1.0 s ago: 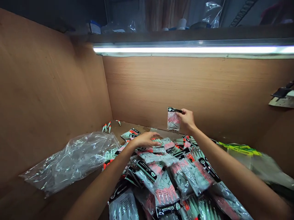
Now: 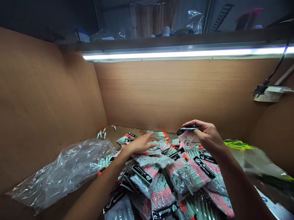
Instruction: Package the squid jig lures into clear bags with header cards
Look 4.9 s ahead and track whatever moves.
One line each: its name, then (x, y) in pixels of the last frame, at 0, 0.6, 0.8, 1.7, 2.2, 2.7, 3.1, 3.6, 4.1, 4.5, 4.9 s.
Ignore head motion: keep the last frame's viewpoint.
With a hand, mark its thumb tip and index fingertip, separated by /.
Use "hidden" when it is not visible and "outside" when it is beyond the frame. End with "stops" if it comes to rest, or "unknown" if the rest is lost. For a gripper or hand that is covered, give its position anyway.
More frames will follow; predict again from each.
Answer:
clear lure bag with black header card: (189, 137) (191, 141) (189, 142) (183, 162) (182, 162) (181, 163) (179, 164) (176, 166) (174, 164) stops
clear lure bag with black header card: (152, 147) (152, 147) (152, 144) (158, 136) (159, 133) (157, 135) (157, 138) (156, 138) (156, 138) (155, 136) (157, 134)
left hand: (155, 145)/(154, 133) (152, 144)/(150, 138) (152, 142)/(150, 138) (150, 133)/(153, 129) (160, 139)/(159, 138) (158, 138)/(157, 137) (156, 136)/(155, 139) (156, 136)/(155, 137) (157, 133)/(152, 139) (156, 132)/(152, 137) (158, 132)/(156, 134)
right hand: (192, 130)/(184, 126) (186, 127)/(186, 135) (184, 129)/(184, 135) (169, 144)/(169, 141) (172, 138)/(171, 136) (171, 140)/(173, 139) (169, 140)/(171, 143) (168, 142)/(168, 140) (169, 139)/(169, 142) (169, 138)/(168, 136) (171, 137)/(170, 136)

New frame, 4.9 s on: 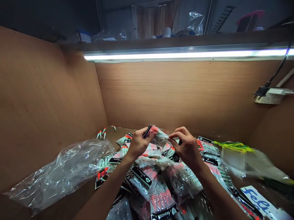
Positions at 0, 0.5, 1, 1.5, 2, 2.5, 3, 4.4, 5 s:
clear lure bag with black header card: (176, 165) (175, 168) (174, 163) (175, 167) (175, 168) (179, 169) (175, 164) (187, 155) (202, 151)
clear lure bag with black header card: (157, 136) (156, 141) (157, 135) (158, 141) (159, 144) (158, 141) (155, 135) (160, 136) (162, 120)
left hand: (157, 133)/(156, 135) (158, 135)/(156, 139) (154, 131)/(153, 134) (162, 138)/(155, 139) (156, 142)/(157, 142) (162, 137)/(154, 139) (157, 134)/(155, 132) (161, 137)/(157, 134) (163, 118)/(162, 118)
right hand: (171, 138)/(170, 138) (168, 142)/(166, 145) (170, 137)/(169, 134) (167, 142)/(169, 141) (168, 140)/(169, 142) (169, 142)/(168, 145) (166, 143)/(165, 137) (180, 131)/(178, 134) (198, 122)/(197, 116)

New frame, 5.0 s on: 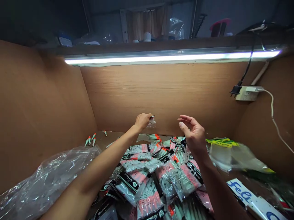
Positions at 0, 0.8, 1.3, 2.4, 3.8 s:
clear lure bag with black header card: (186, 150) hidden hidden (165, 128) (176, 140)
clear lure bag with black header card: (151, 122) (151, 123) (147, 121) (156, 117) (160, 126)
left hand: (153, 119)/(152, 120) (152, 119)/(151, 119) (147, 113)/(145, 116) (149, 117)/(150, 113) (127, 130)/(130, 129)
right hand: (181, 122)/(181, 117) (181, 124)/(178, 121) (163, 131)/(164, 130) (158, 112)/(157, 112) (171, 119)/(174, 127)

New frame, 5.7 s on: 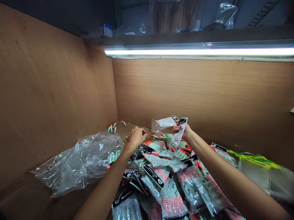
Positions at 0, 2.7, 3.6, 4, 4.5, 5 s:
clear lure bag with black header card: (179, 133) (202, 126) (117, 140) (91, 145) (90, 146) (89, 147)
clear lure bag with black header card: (165, 123) (199, 124) (117, 138) (92, 142) (91, 144) (90, 146)
clear lure bag with black header card: hidden hidden hidden (157, 147) (154, 136) (156, 132)
left hand: (149, 134)/(148, 134) (162, 122)/(162, 118) unknown
right hand: (175, 119)/(180, 123) (207, 124)/(208, 130) (162, 127)/(160, 124) (154, 142)/(157, 144) (154, 130)/(154, 131) (169, 135)/(168, 134)

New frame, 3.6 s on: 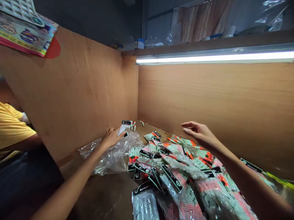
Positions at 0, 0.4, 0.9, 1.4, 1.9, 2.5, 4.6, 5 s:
clear lure bag with black header card: (139, 136) (117, 136) (117, 137) stops
clear lure bag with black header card: (139, 134) (118, 134) (117, 136) stops
clear lure bag with black header card: hidden (175, 148) (172, 138) (174, 134) (176, 137) (172, 139) (139, 124) (122, 135)
right hand: (184, 129)/(181, 126) (173, 143)/(175, 146) (173, 132)/(173, 133) (191, 138)/(189, 138) (197, 147)/(197, 151) (187, 158)/(183, 160) (150, 119)/(151, 117) (178, 122)/(177, 120)

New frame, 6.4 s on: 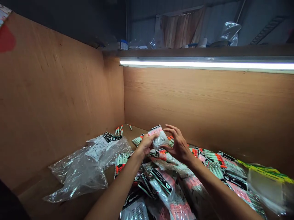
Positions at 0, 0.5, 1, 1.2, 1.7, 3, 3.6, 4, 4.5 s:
clear lure bag with black header card: (158, 137) (155, 132) (172, 124) (179, 120) (174, 129) hidden (103, 141) stops
clear lure bag with black header card: hidden hidden hidden hidden hidden (186, 148) (166, 146) (161, 135) (160, 130)
left hand: (160, 134)/(160, 134) (159, 131)/(158, 131) (154, 129)/(147, 122) (155, 128)/(148, 122) (157, 128)/(150, 121) unknown
right hand: (163, 144)/(161, 137) (172, 133)/(171, 124) (180, 114)/(182, 118) (182, 114)/(184, 118) (182, 115)/(184, 119) (193, 153)/(188, 145) (173, 147)/(171, 147) (167, 133)/(169, 130) (172, 138)/(174, 139)

